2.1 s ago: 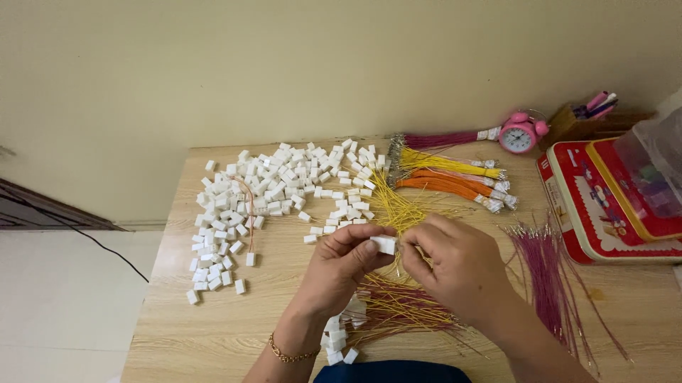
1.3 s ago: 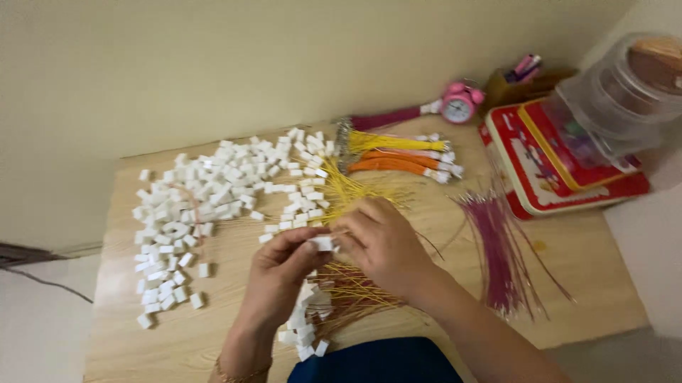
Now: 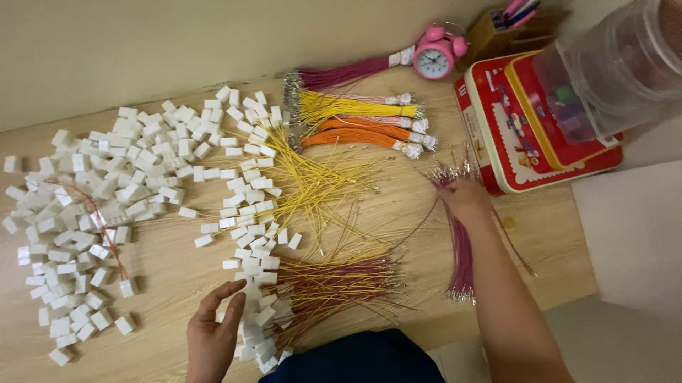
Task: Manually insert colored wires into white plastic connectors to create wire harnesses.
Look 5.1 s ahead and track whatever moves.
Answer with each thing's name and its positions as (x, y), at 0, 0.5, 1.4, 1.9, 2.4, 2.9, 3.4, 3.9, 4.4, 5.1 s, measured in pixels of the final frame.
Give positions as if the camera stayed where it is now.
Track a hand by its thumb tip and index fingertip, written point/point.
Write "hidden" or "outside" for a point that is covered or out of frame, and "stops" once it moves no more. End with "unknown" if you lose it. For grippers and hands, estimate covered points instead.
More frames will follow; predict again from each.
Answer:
white connector with yellow wire: hidden hidden hidden hidden hidden hidden (195, 152) (221, 239) (251, 285) (261, 289)
purple wire with metal tips: hidden hidden (349, 245) (326, 274) (359, 241) (372, 229) (375, 208) (342, 273) (300, 319) (310, 314)
left hand: (241, 301)/(243, 289) (242, 297)/(246, 289) (296, 267)/(297, 243) (312, 285)/(312, 270) (217, 166)/(221, 158) (215, 147)/(217, 139) (197, 161)/(201, 132) (227, 258)/(219, 223) (230, 294)/(241, 261) (238, 295)/(255, 269)
right hand: (438, 190)/(446, 197) (439, 190)/(446, 192) (356, 256)/(359, 246) (337, 282)/(332, 274) (361, 250)/(357, 243) (378, 239)/(377, 235) (383, 220)/(380, 211) (350, 290)/(344, 281) (314, 319)/(316, 320) (328, 312)/(331, 322)

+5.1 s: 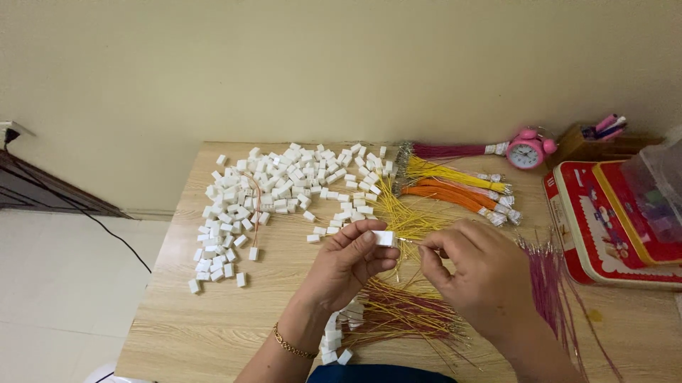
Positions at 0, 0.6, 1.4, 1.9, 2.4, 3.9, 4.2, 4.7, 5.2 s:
white connector with yellow wire: (383, 238) (389, 243) (393, 249) (396, 245) (400, 249) (355, 228) (336, 295) hidden hidden
purple wire with metal tips: (420, 244) (422, 245) (413, 249) (411, 246) (414, 249) (409, 238) (407, 296) hidden hidden
left hand: (369, 236)/(381, 226) (375, 238)/(388, 229) (382, 246)/(391, 238) (386, 242)/(395, 234) (391, 247)/(399, 239) (346, 225)/(354, 209) (337, 296)/(341, 287) (307, 233)/(313, 226) (341, 208)/(348, 194)
right hand: (430, 248)/(433, 249) (433, 248)/(436, 252) (418, 253)/(421, 252) (414, 255)/(416, 254) (414, 253)/(416, 249) (424, 254)/(411, 249) (437, 303)/(433, 303) (468, 287)/(467, 278) (543, 288)/(545, 286)

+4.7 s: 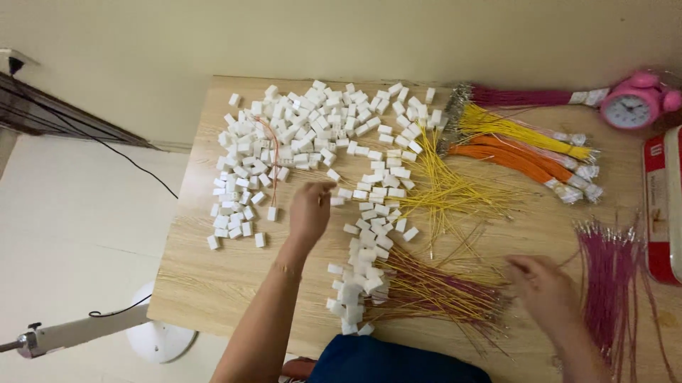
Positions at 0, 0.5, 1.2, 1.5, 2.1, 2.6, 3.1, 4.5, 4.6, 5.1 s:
white connector with yellow wire: hidden hidden hidden hidden (443, 83) (379, 75) (400, 175) (418, 258) (420, 259) (420, 265)
purple wire with metal tips: hidden hidden hidden hidden hidden hidden (665, 254) (468, 287) (463, 287) (454, 291)
left hand: (326, 194)/(333, 187) (368, 163)/(378, 147) (373, 132)/(378, 129) (389, 123)/(394, 107) (442, 85)/(442, 75) (378, 91)/(377, 55) (386, 179)/(396, 153) (406, 258)/(421, 236) (404, 257)/(420, 236) (407, 263)/(422, 246)
right hand: (509, 272)/(509, 260) (599, 276)/(601, 273) (589, 277)/(597, 277) (583, 273)/(599, 278) (623, 255)/(627, 257) (587, 245)/(588, 252) (660, 256)/(660, 243) (478, 296)/(481, 291) (477, 296)/(478, 294) (468, 294)/(468, 296)

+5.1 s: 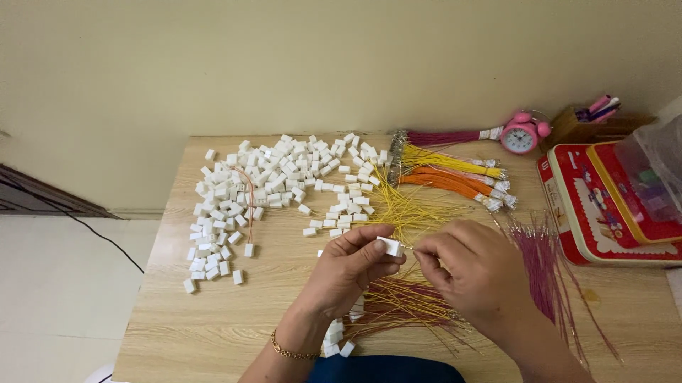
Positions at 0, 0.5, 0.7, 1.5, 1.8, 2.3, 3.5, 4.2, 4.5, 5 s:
white connector with yellow wire: (389, 247) (393, 250) (393, 250) (393, 250) (392, 254) (335, 283) hidden hidden hidden hidden
purple wire with metal tips: (415, 249) (409, 251) (411, 250) (409, 250) (406, 253) (402, 290) hidden hidden hidden hidden
white connector with yellow wire: hidden hidden hidden hidden hidden hidden (379, 146) (317, 125) (336, 189) (358, 203)
purple wire with metal tips: hidden hidden hidden hidden hidden hidden hidden (518, 234) (513, 235) (478, 228)
left hand: (379, 245)/(388, 232) (383, 249)/(392, 237) (383, 249)/(390, 238) (386, 248)/(392, 240) (385, 253)/(393, 245) (342, 285)/(344, 280) (388, 152)/(387, 143) (311, 130)/(313, 113) (332, 190)/(334, 180) (351, 206)/(354, 193)
right hand: (425, 250)/(424, 248) (416, 258)/(416, 253) (418, 258)/(419, 253) (412, 258)/(417, 253) (410, 259)/(412, 256) (423, 294)/(416, 295) (574, 263)/(576, 259) (514, 229)/(520, 234) (513, 227)/(520, 233) (604, 203)/(614, 188)

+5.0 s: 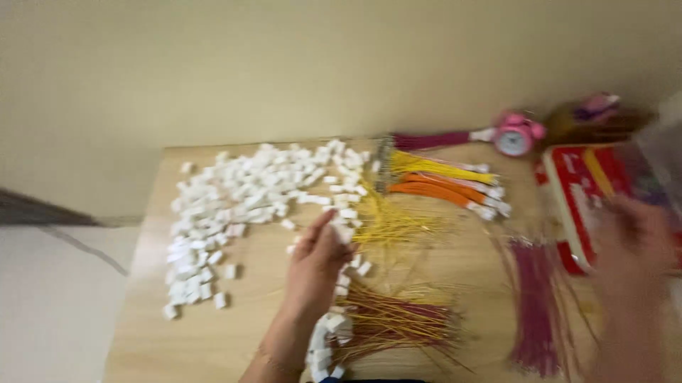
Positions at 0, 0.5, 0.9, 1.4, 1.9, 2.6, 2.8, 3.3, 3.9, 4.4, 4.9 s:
white connector with yellow wire: (339, 226) (352, 242) (353, 251) (359, 256) (369, 263) (370, 266) (367, 271) (311, 302) hidden hidden hidden
purple wire with metal tips: (470, 244) (388, 256) (378, 262) (380, 266) (382, 270) (384, 270) (381, 275) (379, 306) hidden hidden hidden
white connector with yellow wire: hidden hidden hidden hidden hidden hidden hidden hidden hidden (327, 161) (304, 174)
purple wire with metal tips: hidden hidden hidden hidden hidden hidden hidden hidden hidden (491, 221) (504, 219)
left hand: (330, 231)/(335, 212) (331, 235)/(347, 226) (333, 244)/(348, 233) (343, 250)/(356, 238) (354, 257)/(367, 248) (359, 260)/(365, 251) (357, 267)/(362, 256) (320, 305)/(316, 300) (312, 183)/(317, 168) (325, 168)/(322, 158) (301, 182)/(295, 166)
right hand: (607, 218)/(619, 202) (397, 263)/(394, 256) (390, 269)/(387, 261) (392, 271)/(392, 268) (389, 271)/(388, 272) (388, 278)/(387, 275) (384, 281)/(384, 276) (394, 310)/(392, 314) (518, 237)/(522, 235) (485, 219)/(491, 220) (513, 209)/(517, 207)

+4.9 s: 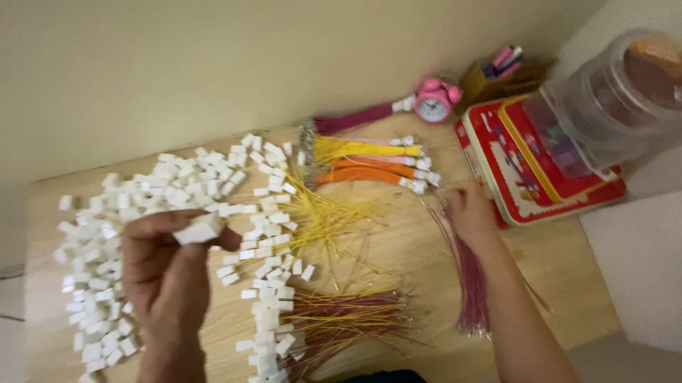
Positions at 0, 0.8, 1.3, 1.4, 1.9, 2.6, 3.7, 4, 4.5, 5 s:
white connector with yellow wire: (199, 229) (269, 304) (276, 308) (276, 306) (284, 311) (293, 317) (292, 315) (287, 318) (250, 348) hidden
purple wire with metal tips: (447, 207) (309, 302) (309, 313) (313, 314) (309, 322) (308, 325) (306, 323) (304, 321) (327, 328) hidden
left hand: (199, 238)/(181, 223) (255, 309)/(259, 289) (258, 312)/(270, 290) (257, 310)/(270, 289) (262, 314)/(275, 292) (279, 321)/(284, 303) (280, 320)/(284, 300) (275, 321)/(278, 302) (257, 352)/(261, 340) (238, 203)/(243, 195)
right hand: (453, 197)/(456, 193) (321, 309)/(319, 298) (322, 316)/(320, 319) (327, 316)/(324, 318) (319, 323)/(319, 324) (314, 329)/(316, 331) (312, 328)/(309, 326) (307, 328)/(306, 324) (345, 327)/(339, 323) (425, 259)/(425, 247)

